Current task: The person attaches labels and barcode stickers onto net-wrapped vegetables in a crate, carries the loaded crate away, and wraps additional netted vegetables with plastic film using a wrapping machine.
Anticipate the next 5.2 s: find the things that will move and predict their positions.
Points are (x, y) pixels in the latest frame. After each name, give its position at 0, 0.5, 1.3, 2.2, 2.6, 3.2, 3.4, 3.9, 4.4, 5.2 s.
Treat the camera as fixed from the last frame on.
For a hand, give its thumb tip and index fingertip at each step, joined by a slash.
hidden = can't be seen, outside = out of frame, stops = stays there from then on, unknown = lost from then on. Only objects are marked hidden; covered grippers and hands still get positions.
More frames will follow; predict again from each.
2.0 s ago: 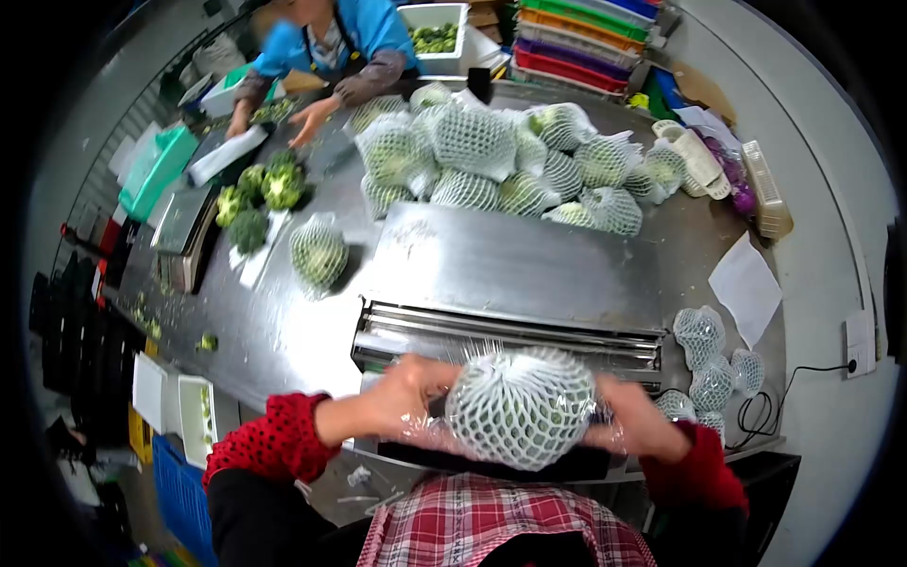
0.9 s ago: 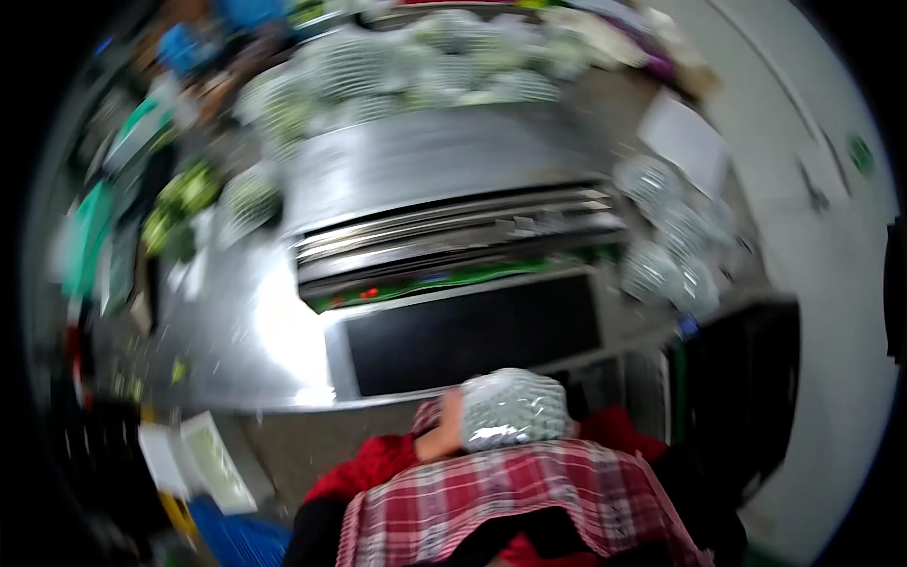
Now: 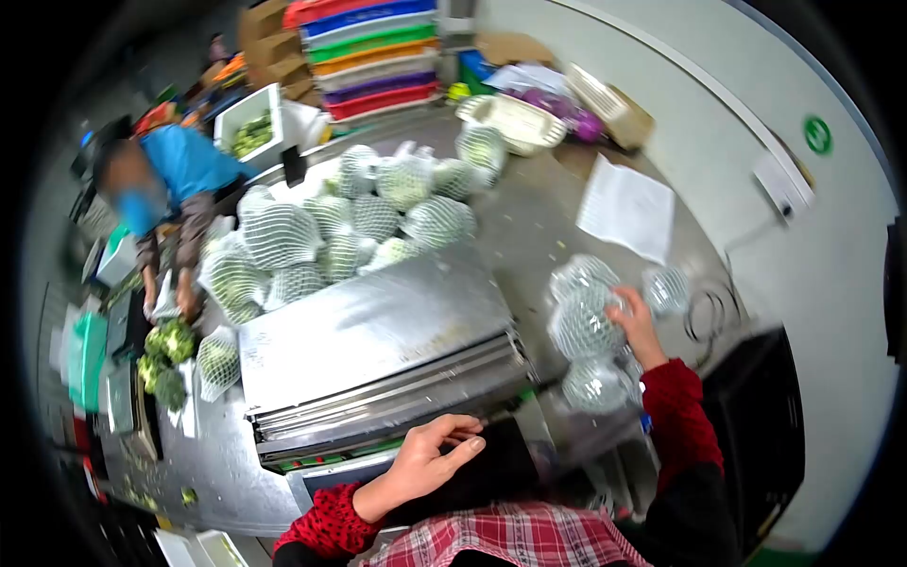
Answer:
broccoli in white foam net: (585, 323) hidden hidden hidden hidden (548, 337) stops
broccoli in white foam net: (405, 180) (400, 178) (342, 327) (254, 366) (335, 340) (387, 484) (393, 485) (422, 542) (449, 551) (607, 325)
left hand: (477, 445)/(475, 423) (375, 305)/(372, 297) (295, 329)/(305, 329) (167, 361)/(186, 374) (303, 350)/(299, 315) (336, 522)/(353, 505) (336, 528)/(353, 521) (323, 549)/(334, 565) (428, 526)/(423, 521) (369, 304)/(341, 279)
right hand: (606, 311)/(606, 299) (409, 197)/(424, 156) (354, 286)/(353, 282) (357, 280)/(367, 308) (382, 321)/(359, 302) (457, 486)/(439, 475) (460, 483)/(450, 471) (518, 507)/(527, 515) (409, 547)/(408, 541) (626, 304)/(623, 305)

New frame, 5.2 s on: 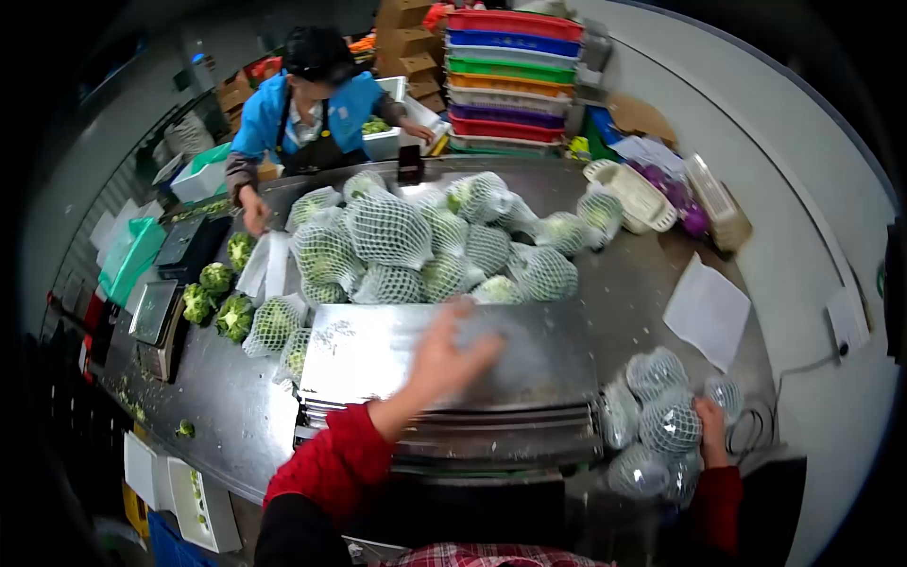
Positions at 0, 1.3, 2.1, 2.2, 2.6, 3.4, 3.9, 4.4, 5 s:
large broccoli in white foam net: (388, 230) (388, 230) (448, 363) (442, 368) (439, 486) (442, 563) outside (635, 516) (703, 472)
left hand: (490, 345)/(462, 308) (337, 428)/(320, 421) (392, 363)/(393, 333) (390, 361)/(392, 327) (375, 504)/(387, 469) (381, 559)/(382, 565) outside outside/(595, 523) (524, 280)/(509, 279)
right hand: (692, 407)/(688, 406) (555, 415)/(574, 419) (483, 312)/(474, 301) (481, 334)/(467, 308) (489, 482)/(461, 432) (522, 552)/(523, 563) outside/(424, 563) (690, 512)/(671, 498) (643, 288)/(650, 285)

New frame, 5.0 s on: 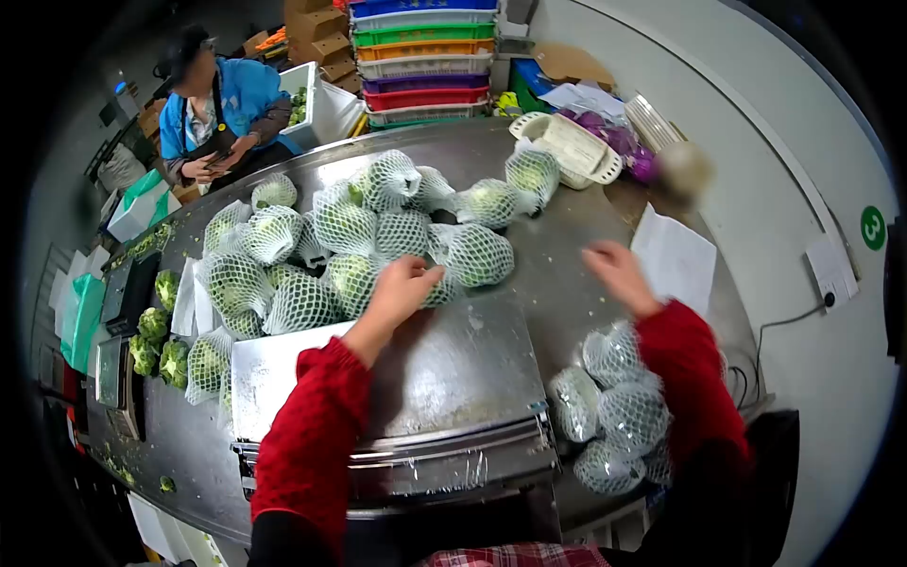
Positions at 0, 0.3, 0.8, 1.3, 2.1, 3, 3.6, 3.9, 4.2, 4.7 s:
large broccoli in white foam net: (692, 452) (709, 426) (709, 426) (709, 426) (709, 426) (709, 426) (709, 426) (709, 426) (709, 426) hidden
broccoli in white foam net: (478, 255) (473, 259) (372, 342) (329, 415) (329, 404) (386, 551) outside outside (520, 559) (700, 406)
left hand: (440, 274)/(425, 274) (468, 264)/(452, 271) (319, 381)/(320, 369) (268, 483)/(250, 486) (277, 392)/(278, 372) outside/(334, 566) outside outside outside (365, 375)/(349, 354)
right hand: (590, 260)/(599, 253) (475, 231)/(486, 237) (433, 359)/(427, 321) (477, 452)/(500, 448) (374, 376)/(364, 362) outside outside/(411, 565) outside outside/(560, 544) (691, 344)/(703, 335)

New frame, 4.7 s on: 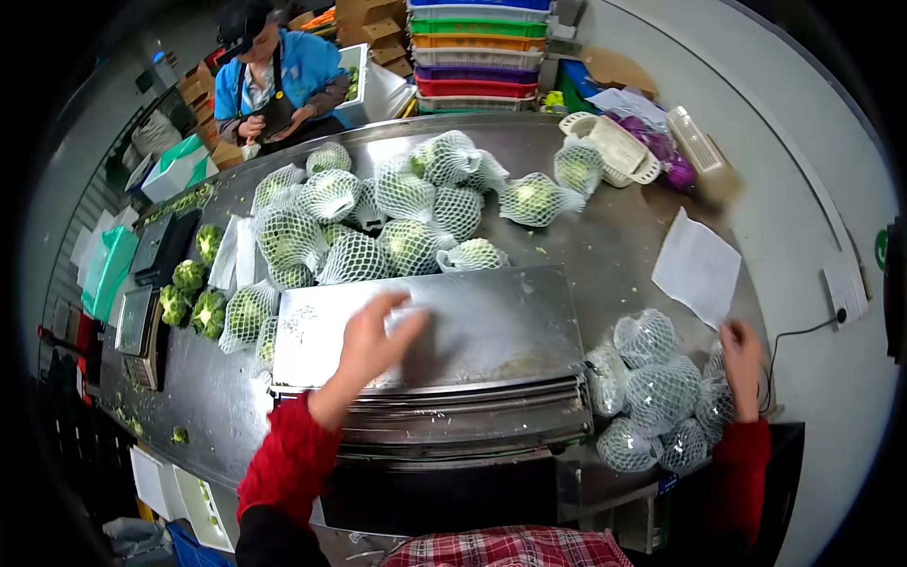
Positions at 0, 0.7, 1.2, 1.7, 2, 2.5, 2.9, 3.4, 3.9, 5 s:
broccoli in white foam net: (473, 257) (456, 212) (387, 330) (387, 330) (387, 330) (395, 336) (409, 506) (425, 558) outside hidden
left hand: (427, 319)/(411, 301) (443, 238)/(427, 218) (324, 406)/(305, 379) (312, 449)/(310, 461) (288, 276)/(303, 287) (365, 354)/(369, 312) (371, 523)/(380, 494) (327, 544)/(337, 562) outside/(460, 565) (474, 266)/(452, 261)
right hand: (712, 331)/(723, 325) (466, 207)/(474, 196) (449, 352)/(463, 321) (531, 444)/(538, 464) (515, 249)/(508, 270) (451, 348)/(425, 287) (459, 517)/(451, 502) (527, 526)/(523, 543) outside/(419, 548) (565, 182)/(580, 172)

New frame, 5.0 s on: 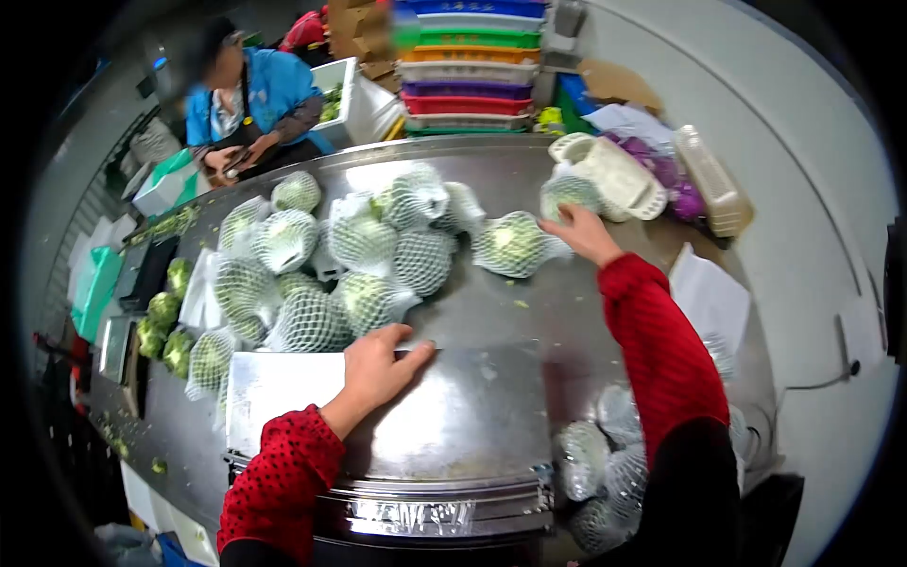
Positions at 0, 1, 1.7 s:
broccoli in white foam net: (513, 244) (510, 272) (348, 433)
left hand: (424, 346)/(403, 335) (391, 338)/(384, 326) (265, 478)/(251, 471)
right hand: (549, 229)/(569, 213) (527, 244)/(531, 241) (453, 478)/(485, 465)

